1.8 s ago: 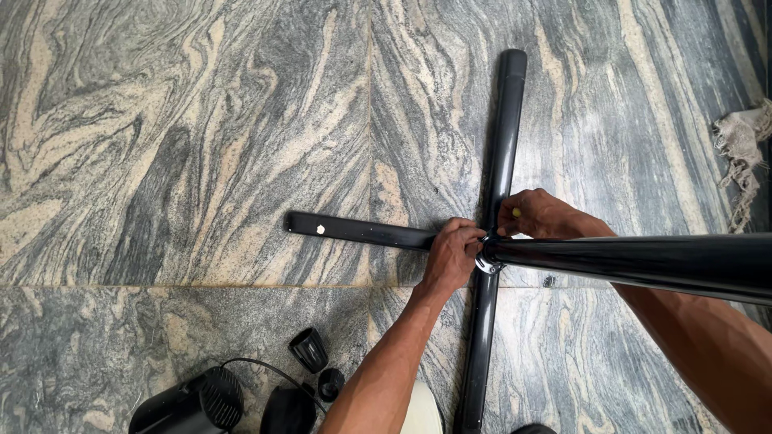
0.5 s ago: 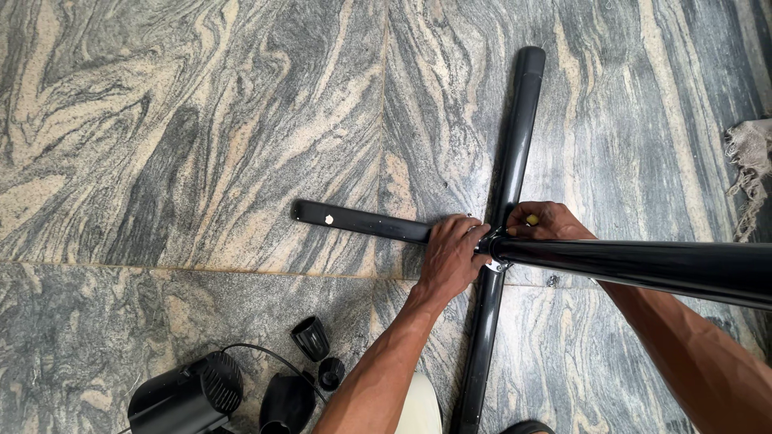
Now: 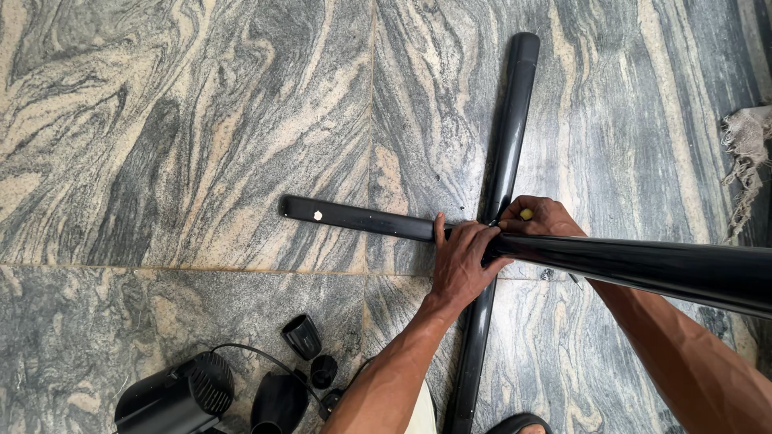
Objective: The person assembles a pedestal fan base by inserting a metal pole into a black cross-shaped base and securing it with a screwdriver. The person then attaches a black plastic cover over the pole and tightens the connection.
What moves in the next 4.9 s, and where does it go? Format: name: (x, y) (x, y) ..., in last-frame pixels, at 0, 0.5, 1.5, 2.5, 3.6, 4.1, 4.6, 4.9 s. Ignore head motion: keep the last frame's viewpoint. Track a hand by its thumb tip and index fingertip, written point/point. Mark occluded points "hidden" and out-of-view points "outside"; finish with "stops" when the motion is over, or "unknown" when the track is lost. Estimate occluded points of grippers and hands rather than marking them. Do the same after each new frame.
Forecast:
right hand: (508, 227)/(502, 222) (501, 249)/(502, 226) (511, 223)/(508, 221) (511, 222)/(509, 220) (506, 240)/(506, 223) (504, 243)/(505, 221) (504, 241)/(506, 220) (507, 235)/(507, 220)

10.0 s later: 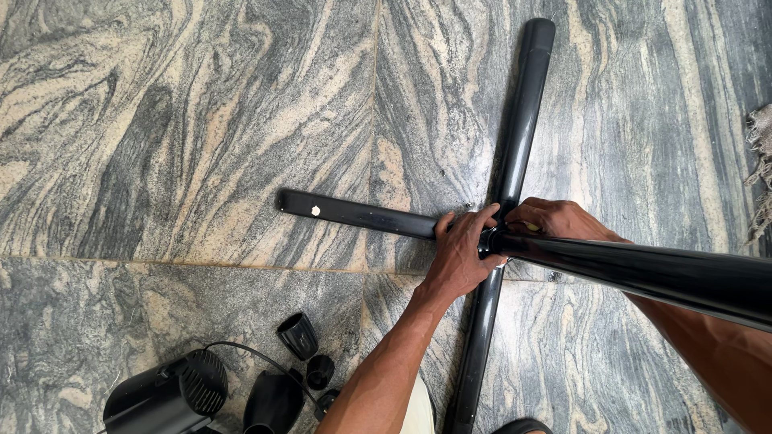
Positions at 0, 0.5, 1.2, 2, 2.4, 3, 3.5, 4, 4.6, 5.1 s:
left hand: (504, 262)/(495, 207) (504, 261)/(495, 206) (505, 261)/(496, 206) (505, 262)/(496, 206) (505, 262)/(496, 207) (503, 273)/(485, 225) (503, 271)/(482, 229) (491, 253)/(489, 223) (500, 219)/(495, 217) (501, 218)/(495, 218)
right hand: (512, 244)/(512, 224) (511, 246)/(508, 222) (510, 241)/(512, 225) (514, 242)/(515, 222) (521, 224)/(515, 219) (517, 226)/(512, 221) (514, 232)/(509, 221) (513, 237)/(509, 222) (514, 230)/(512, 222) (517, 221)/(510, 220)

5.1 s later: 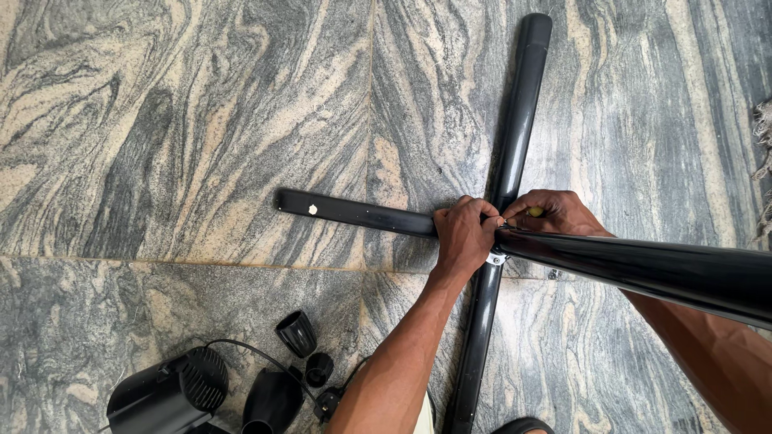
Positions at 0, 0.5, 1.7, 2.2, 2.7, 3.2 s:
yellow and black screwdriver: (533, 212) (530, 214) (568, 214) (564, 215) (558, 213) (548, 218)
right hand: (517, 222)/(510, 221) (514, 222)/(509, 219) (574, 225)/(578, 212) (570, 226)/(571, 214) (562, 226)/(560, 211) (555, 244)/(549, 217)

